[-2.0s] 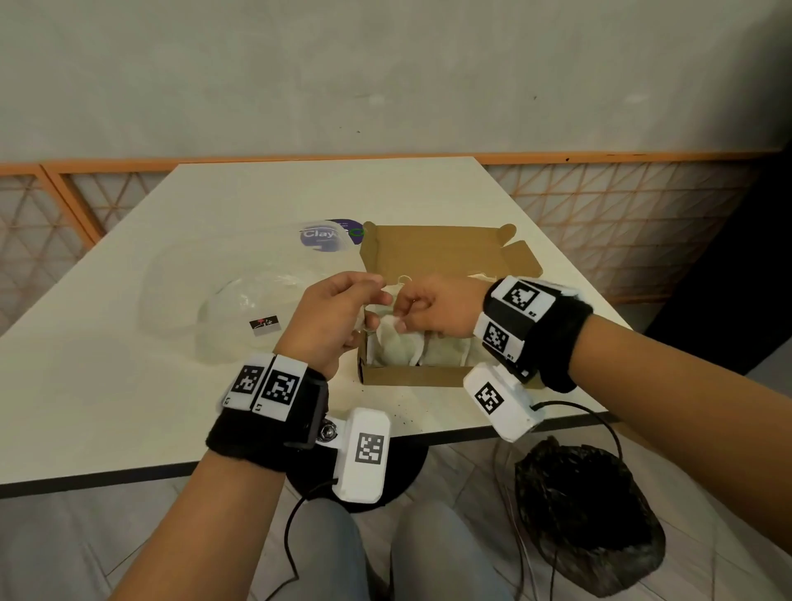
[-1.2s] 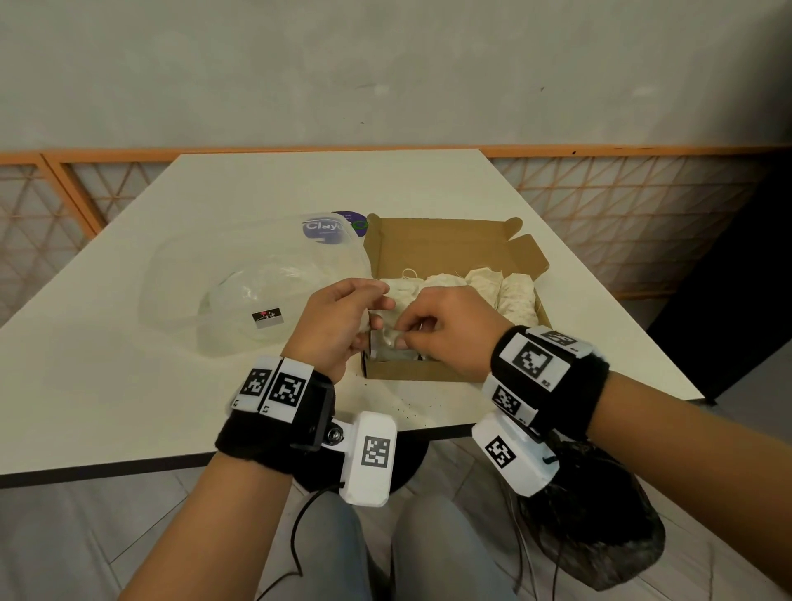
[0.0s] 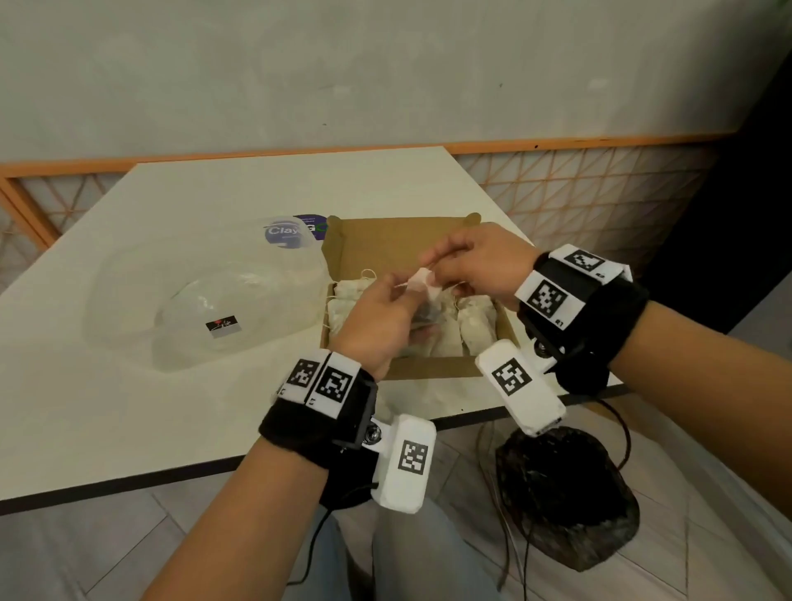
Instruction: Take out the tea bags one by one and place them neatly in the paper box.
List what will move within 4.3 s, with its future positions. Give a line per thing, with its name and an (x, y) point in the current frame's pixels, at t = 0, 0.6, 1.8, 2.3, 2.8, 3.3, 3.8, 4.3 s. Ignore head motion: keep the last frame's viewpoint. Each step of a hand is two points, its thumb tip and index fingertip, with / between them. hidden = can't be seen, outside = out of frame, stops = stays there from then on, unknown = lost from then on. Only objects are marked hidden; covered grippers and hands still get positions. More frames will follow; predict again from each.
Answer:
white tea bag with dark filling: (423, 301) (470, 324) hidden hidden (444, 335) stops
pale white tea bag: hidden hidden (354, 335) (353, 333) (359, 287) (380, 300) (360, 329) (355, 332)
left hand: (421, 286)/(430, 275) (420, 293)/(428, 304) (327, 343)/(335, 316) (338, 340)/(335, 314) (364, 295)/(339, 270) (336, 314)/(322, 294) (331, 340)/(326, 309) (334, 340)/(326, 309)
right hand: (429, 282)/(420, 269) (476, 301)/(467, 300) (383, 317)/(379, 320) (354, 318)/(365, 318) (365, 280)/(370, 275) (384, 297)/(386, 288) (351, 332)/(348, 320) (361, 346)/(356, 348)

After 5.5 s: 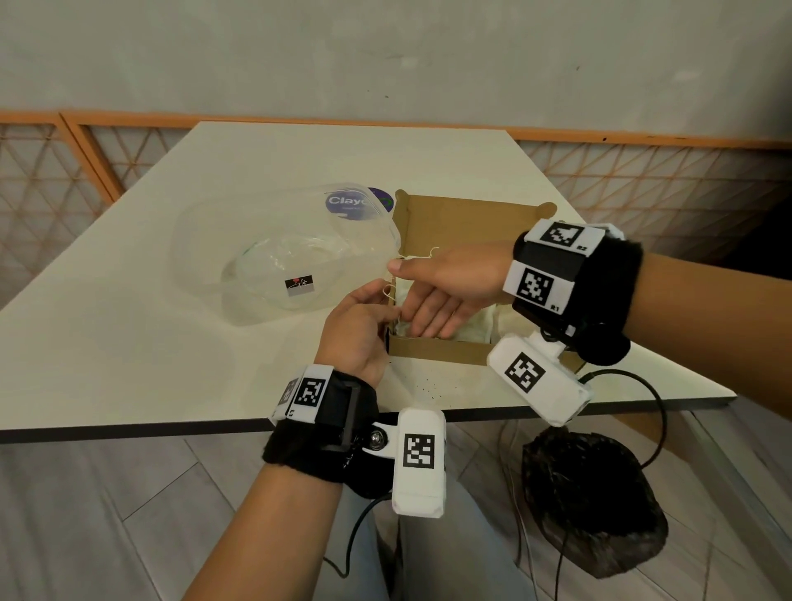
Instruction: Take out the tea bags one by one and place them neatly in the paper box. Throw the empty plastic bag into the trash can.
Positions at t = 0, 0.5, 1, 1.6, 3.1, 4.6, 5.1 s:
pale white tea bag: (406, 317) (408, 317) (432, 302) stops
brown paper box: (480, 284) (480, 284) (480, 284) (487, 284) (484, 283) (484, 261) (484, 258)
clear plastic container: (286, 253) (286, 253) (286, 253) (286, 253) (286, 253) (303, 250) (307, 266)
clear plastic zip bag: (281, 270) (281, 270) (281, 270) (281, 270) (281, 270) (310, 256) (317, 271)
left hand: (397, 316)/(392, 282) (396, 318)/(394, 283) (394, 314)/(390, 282) (408, 302)/(420, 305) (398, 296)/(404, 303) (354, 281)/(386, 285) (295, 206)/(309, 202)
right hand: (387, 263)/(405, 323) (377, 264)/(400, 333) (399, 245)/(406, 329) (573, 307)/(555, 280) (510, 230)/(475, 240) (561, 274)/(550, 275) (474, 205)/(469, 200)

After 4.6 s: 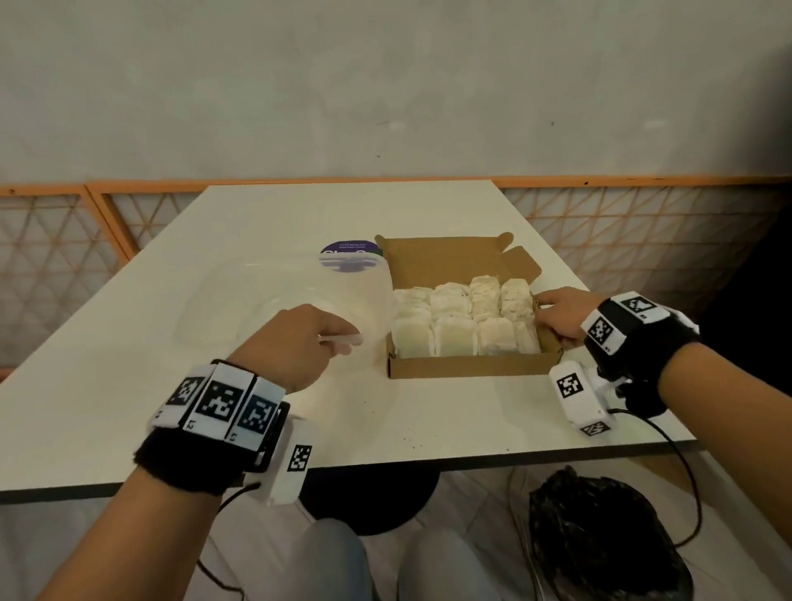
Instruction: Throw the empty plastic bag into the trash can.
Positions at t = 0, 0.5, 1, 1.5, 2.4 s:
clear plastic container: (287, 310) (286, 327) (275, 333) (292, 335) (292, 335)
clear plastic zip bag: (297, 312) (300, 328) (274, 337) (274, 290) (332, 269)
left hand: (337, 335)/(367, 337) (277, 272)/(291, 267) (196, 326)/(198, 322) (260, 268)/(238, 240) (305, 208)/(364, 226)
right hand: (539, 318)/(531, 319) (445, 261)/(442, 256) (330, 336)/(326, 339) (326, 251)/(319, 259) (395, 303)/(367, 295)

